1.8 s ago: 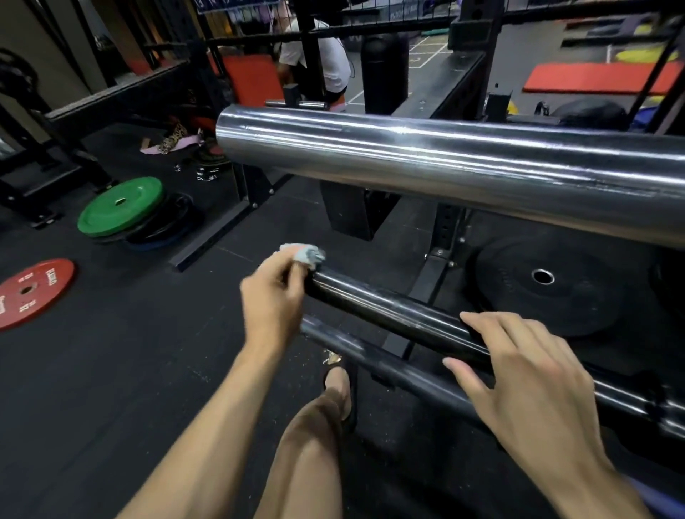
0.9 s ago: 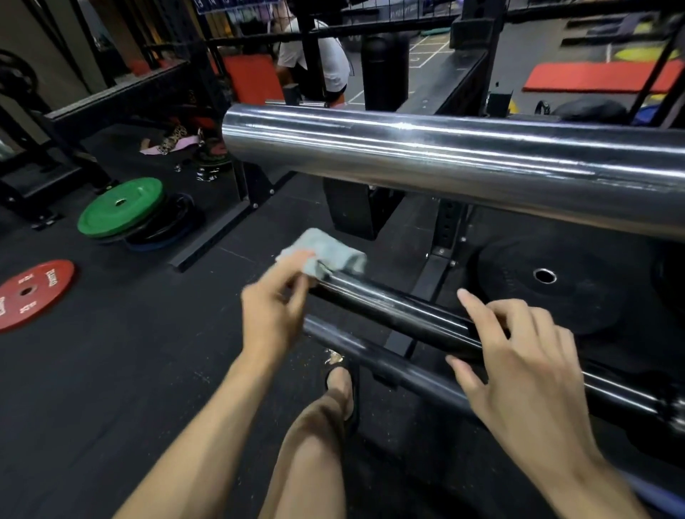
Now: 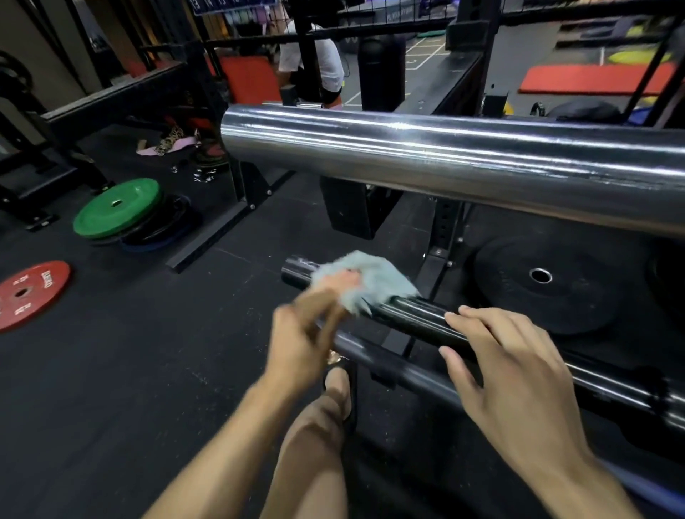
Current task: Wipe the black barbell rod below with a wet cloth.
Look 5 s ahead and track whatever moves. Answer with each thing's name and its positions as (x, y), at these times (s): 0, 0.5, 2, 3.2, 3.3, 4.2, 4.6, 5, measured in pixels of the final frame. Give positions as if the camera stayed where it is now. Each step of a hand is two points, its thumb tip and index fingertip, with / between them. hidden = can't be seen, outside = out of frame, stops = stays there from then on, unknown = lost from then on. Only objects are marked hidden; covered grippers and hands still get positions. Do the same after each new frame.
light blue cloth: (366, 280) (318, 258) (349, 280) (376, 268) (310, 262) (415, 293) (362, 291) (496, 333)
left hand: (348, 298)/(360, 301) (325, 269)/(337, 275) (354, 290)/(352, 281) (371, 280)/(381, 276) (346, 263)/(360, 268) (448, 329)/(451, 315) (354, 261)/(360, 255) (476, 319)/(471, 300)
right hand: (451, 358)/(457, 323) (457, 351)/(454, 331) (464, 352)/(484, 315) (560, 345)/(576, 321) (579, 354)/(578, 341) (547, 411)/(579, 354) (556, 400)/(586, 351) (546, 416)/(574, 349)

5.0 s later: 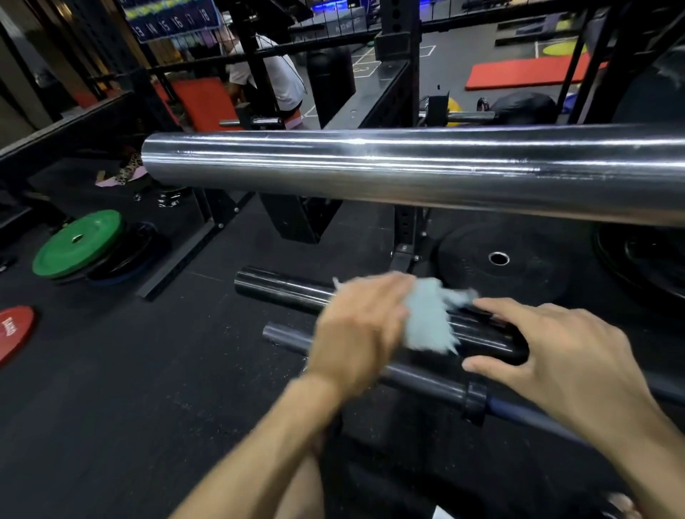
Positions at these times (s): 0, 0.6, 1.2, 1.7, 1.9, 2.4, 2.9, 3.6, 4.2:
light blue cloth: (425, 312) (293, 275) (303, 278) (317, 288) (314, 282) (306, 278) (371, 286) (358, 285) (375, 296)
left hand: (402, 303)/(404, 287) (290, 275)/(293, 274) (284, 260)/(286, 275) (318, 272)/(318, 280) (291, 274)/(298, 279) (297, 277)/(304, 285) (370, 296)/(370, 286) (334, 281)/(334, 295) (361, 292)/(356, 287)
right hand: (474, 380)/(491, 317) (472, 379)/(491, 311) (478, 371)/(500, 313) (472, 367)/(494, 317) (471, 369)/(493, 318) (466, 373)/(489, 312) (550, 306)/(521, 300) (603, 292)/(555, 304) (632, 283)/(572, 270)

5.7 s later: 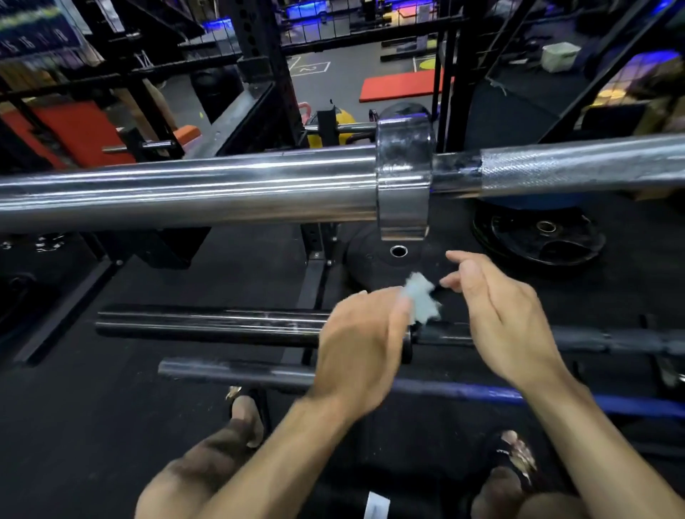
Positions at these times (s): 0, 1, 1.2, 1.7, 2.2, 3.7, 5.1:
light blue cloth: (418, 299) (408, 287) (402, 317) (376, 310) (310, 320) (120, 300) (222, 311)
left hand: (392, 295)/(397, 308) (406, 263)/(389, 306) (416, 345)/(411, 309) (363, 313)/(361, 295) (295, 341)/(301, 308) (106, 300)/(119, 324) (207, 316)/(218, 301)
right hand: (473, 263)/(445, 255) (457, 269)/(446, 283) (458, 269)/(448, 282) (439, 276)/(417, 275) (354, 317)/(352, 294) (295, 333)/(319, 280) (333, 260)/(334, 247)

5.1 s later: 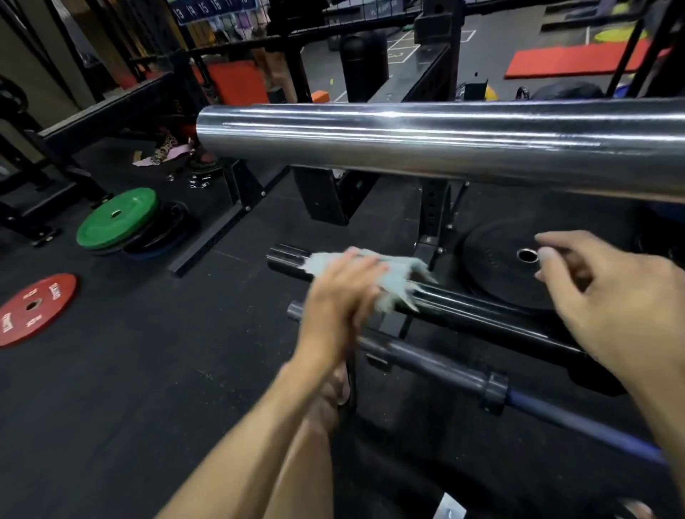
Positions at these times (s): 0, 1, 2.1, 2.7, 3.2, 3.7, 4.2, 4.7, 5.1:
light blue cloth: (385, 276) (620, 423) hidden hidden outside outside outside outside outside
left hand: (375, 277)/(380, 265) (649, 488)/(650, 472) unknown
right hand: (544, 251)/(544, 236) outside unknown

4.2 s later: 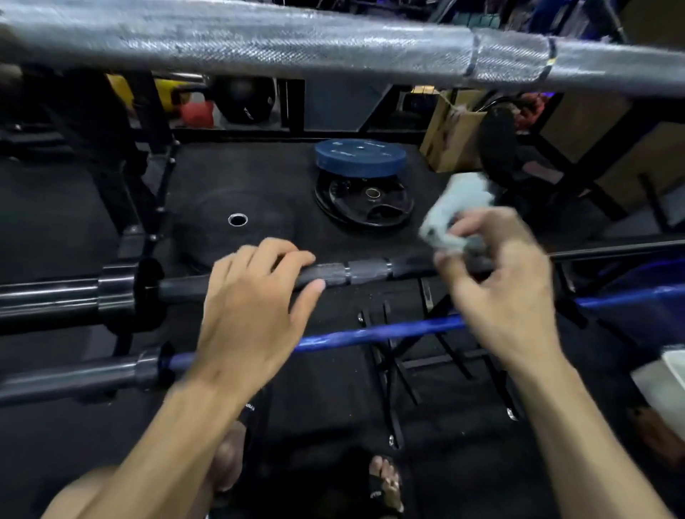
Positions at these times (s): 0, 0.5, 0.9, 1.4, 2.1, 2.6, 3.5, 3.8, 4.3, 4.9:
light blue cloth: (458, 212) (382, 267) (382, 268) (398, 240) (394, 257) (399, 270) (440, 226) (471, 264) (394, 279) (388, 283)
right hand: (442, 253)/(450, 242) (393, 250)/(389, 265) (392, 255)/(380, 262) (420, 225)/(419, 254) (410, 242)/(406, 269) (389, 254)/(398, 271) (444, 228)/(454, 216) (468, 284)/(469, 269) (410, 313)/(385, 289) (392, 322)/(376, 298)

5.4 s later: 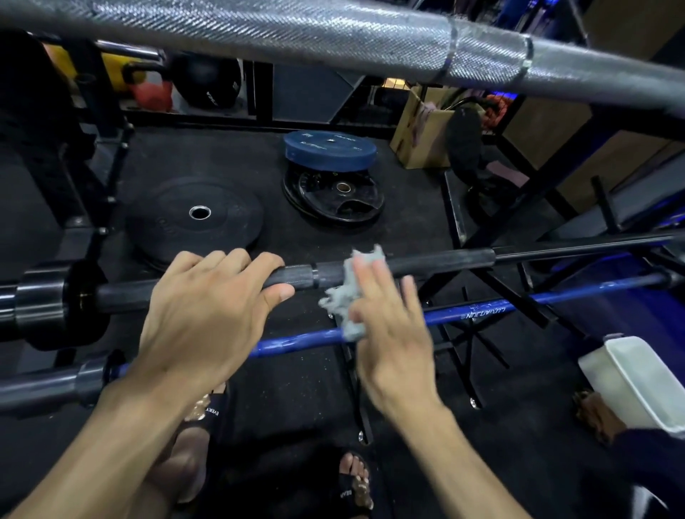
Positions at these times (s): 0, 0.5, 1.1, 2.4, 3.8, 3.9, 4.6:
light blue cloth: (351, 289) (405, 280) (370, 284) (355, 261) (396, 239) (348, 255) (347, 258)
left hand: (283, 279)/(268, 268) (285, 274)/(276, 275) (283, 281)/(271, 271) (261, 296)/(245, 264) (262, 300)/(248, 270) stops
right hand: (375, 331)/(353, 318) (428, 327)/(432, 261) (393, 267)/(378, 264) (348, 249)/(356, 255) (377, 230)/(389, 234) (331, 252)/(343, 249) (363, 245)/(372, 243)

